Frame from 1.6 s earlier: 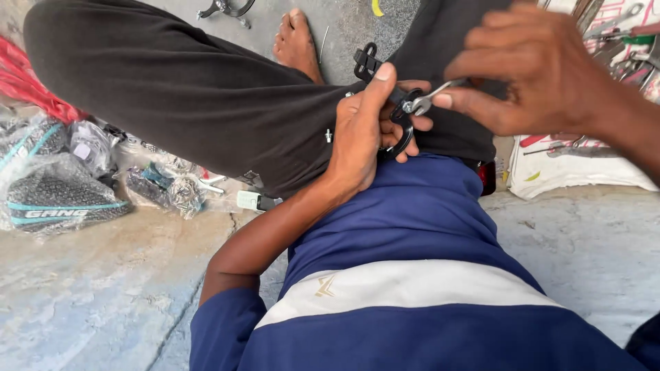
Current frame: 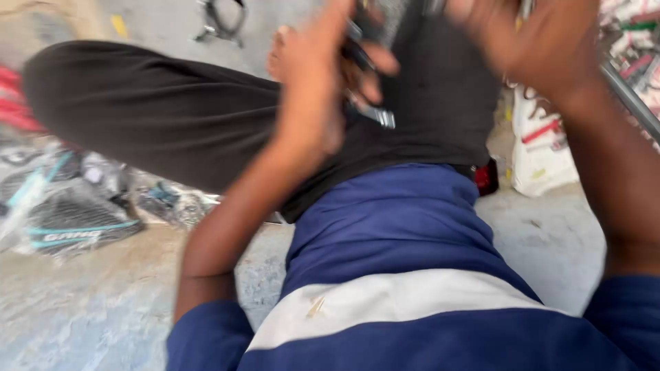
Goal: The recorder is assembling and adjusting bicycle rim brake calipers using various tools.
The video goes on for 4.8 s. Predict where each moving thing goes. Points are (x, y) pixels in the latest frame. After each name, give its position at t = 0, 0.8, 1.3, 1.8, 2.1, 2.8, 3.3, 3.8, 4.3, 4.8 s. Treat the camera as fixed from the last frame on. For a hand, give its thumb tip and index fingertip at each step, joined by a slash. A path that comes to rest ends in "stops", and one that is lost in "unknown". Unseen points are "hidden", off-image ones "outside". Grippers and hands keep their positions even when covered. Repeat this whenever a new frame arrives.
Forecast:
black brake caliper: (361, 60) outside outside outside outside hidden hidden hidden hidden hidden
black brake caliper: hidden hidden outside outside outside outside (337, 31) (356, 33) (362, 39) (365, 64)
small silver wrench: hidden outside outside outside outside (431, 12) (468, 11) (418, 52) outside outside
left hand: (331, 3)/(377, 36) outside outside outside outside (336, 41)/outside (319, 43)/(368, 18) (340, 43)/(377, 20) (352, 47)/(391, 29) (363, 73)/(384, 37)
right hand: (449, 50)/(461, 52) outside outside outside outside (436, 13)/(422, 30) (433, 38)/(445, 17) (429, 42)/(415, 35) (422, 21)/outside (425, 17)/outside

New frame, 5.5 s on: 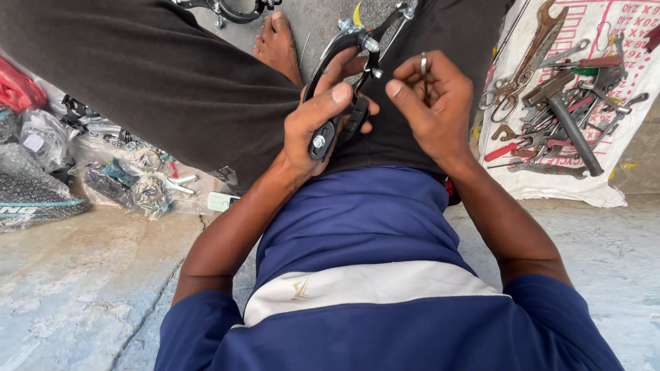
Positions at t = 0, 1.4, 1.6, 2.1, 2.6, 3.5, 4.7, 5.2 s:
black brake caliper: (345, 72) (341, 103) (345, 112) (348, 99) (370, 88) (375, 110) (373, 112) (362, 91)
small silver wrench: (424, 68) (476, 90) (469, 111) (470, 86) (484, 85) (469, 83) (449, 86) (444, 51)
left hand: (340, 90)/(360, 51) (311, 119)/(364, 103) (321, 130)/(363, 112) (334, 117)/(368, 85) (370, 120)/(380, 58) (375, 133)/(395, 90) (377, 137)/(394, 93) (352, 114)/(377, 83)
right hand: (396, 81)/(403, 78) (445, 99)/(434, 93) (466, 110)/(436, 103) (432, 85)/(426, 80) (433, 68)/(447, 43) (435, 92)/(434, 84) (429, 78)/(436, 89) unknown

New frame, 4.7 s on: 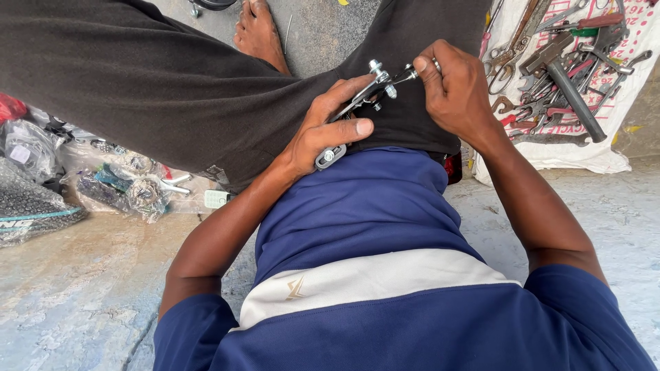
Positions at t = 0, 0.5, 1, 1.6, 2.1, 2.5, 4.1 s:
black brake caliper: (359, 101) (344, 80) (313, 39) (349, 37) (326, 23) (330, 26) (142, 134)
small silver wrench: (435, 65) (426, 27) outside stops
pink-handled pliers: (565, 98) (565, 98) (565, 98) (565, 98) (585, 133) (601, 66) hidden
left hand: (364, 129)/(379, 78) (335, 107)/(361, 69) (289, 64)/(328, 29) (340, 70)/(348, 21) (307, 64)/(323, 12) (315, 21)/outside (21, 89)/(79, 25)

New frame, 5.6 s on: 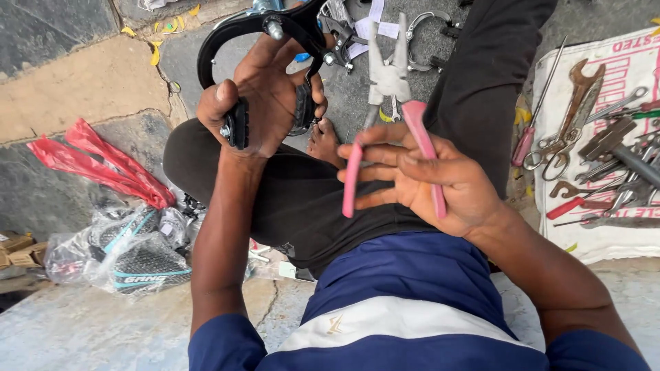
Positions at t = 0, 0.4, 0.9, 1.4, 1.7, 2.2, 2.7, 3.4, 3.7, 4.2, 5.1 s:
black brake caliper: (268, 46) (277, 67) (283, 69) (312, 63) (285, 60) (354, 115) (362, 135) (372, 143) (365, 137) (334, 126) (328, 127)
pink-handled pliers: (390, 108) (369, 91) (369, 83) (392, 74) (435, 77) (436, 90) (388, 97) stops
left hand: (224, 96)/(292, 34) (228, 114)/(278, 68) (235, 121)/(282, 73) (272, 114)/(311, 66) (264, 117)/(318, 59) (317, 128)/(373, 107) (362, 164)/(372, 116) (372, 170)/(381, 122) (361, 160)/(382, 120) (315, 148)/(347, 110) (307, 159)/(337, 120)
right hand: (408, 159)/(368, 139) (388, 122)/(337, 119) (373, 115)/(351, 125) (374, 110)/(367, 127) (422, 99)/(394, 102) (423, 112)/(427, 108) (405, 83)/(413, 80) (416, 89)/(428, 93) (431, 58)/(433, 74) (426, 96)/(445, 84) (397, 89)/(414, 72)

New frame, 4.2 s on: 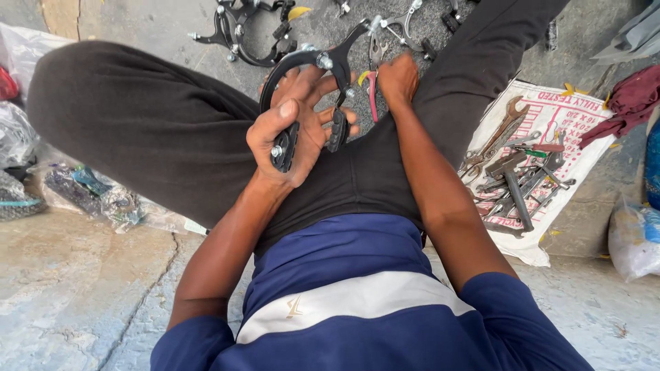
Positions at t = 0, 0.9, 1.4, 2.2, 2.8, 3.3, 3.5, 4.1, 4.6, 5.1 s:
black brake caliper: (312, 80) (307, 79) (262, 84) (319, 102) (341, 140) (345, 139) (347, 139) (350, 140) (348, 144) (351, 130)
small silver wrench: hidden hidden hidden (404, 101) hidden hidden hidden (435, 104) (428, 103) (422, 103)
left hand: (288, 103)/(327, 63) (279, 118)/(312, 71) (277, 95)/(324, 64) (312, 118)/(334, 87) (341, 164)/(363, 124) (353, 156)/(373, 122) (353, 154)/(370, 127) (351, 161)/(370, 121) (346, 174)/(369, 120) (351, 170)/(363, 111)
right hand: (375, 66)/(396, 60) (353, 48)/(374, 35) (348, 36)/(350, 19) (401, 93)/(389, 86) (405, 109)/(384, 97) (409, 110)/(387, 99) (405, 119)/(386, 104) (432, 109)/(401, 101) (418, 120)/(403, 114) (393, 110)/(395, 120)

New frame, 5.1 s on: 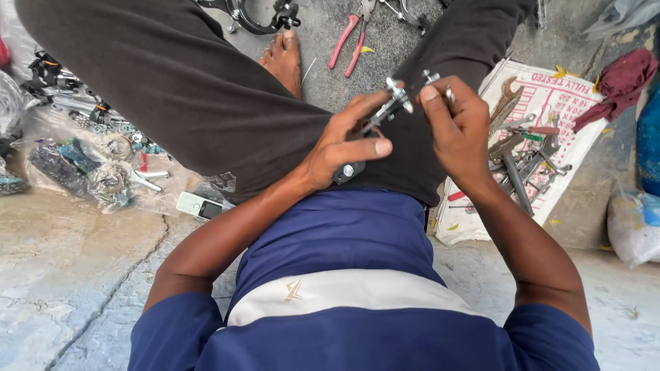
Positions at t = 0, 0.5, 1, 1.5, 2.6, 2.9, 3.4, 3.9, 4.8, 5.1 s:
black brake caliper: (384, 111) (391, 111) (384, 117) (372, 107) (384, 82) (429, 188) (359, 155) (367, 117) (361, 148) (363, 146)
small silver wrench: (450, 95) (426, 111) (407, 134) (414, 139) (420, 135) (487, 99) (440, 112) (394, 101) (413, 120) (399, 152)
left hand: (383, 151)/(395, 95) (388, 147)/(405, 87) (372, 163)/(398, 92) (365, 149)/(391, 74) (366, 156)/(394, 67) (401, 184)/(432, 118) (349, 99)/(384, 105) (366, 87)/(387, 91) (387, 171)/(383, 131) (392, 170)/(381, 128)
right hand: (427, 95)/(425, 108) (421, 113)/(430, 114) (426, 117)/(411, 133) (412, 128)/(410, 101) (413, 108)/(389, 102) (471, 99)/(437, 94) (401, 98)/(391, 94) (404, 113)/(395, 109) (417, 143)/(413, 132) (409, 143)/(397, 128)

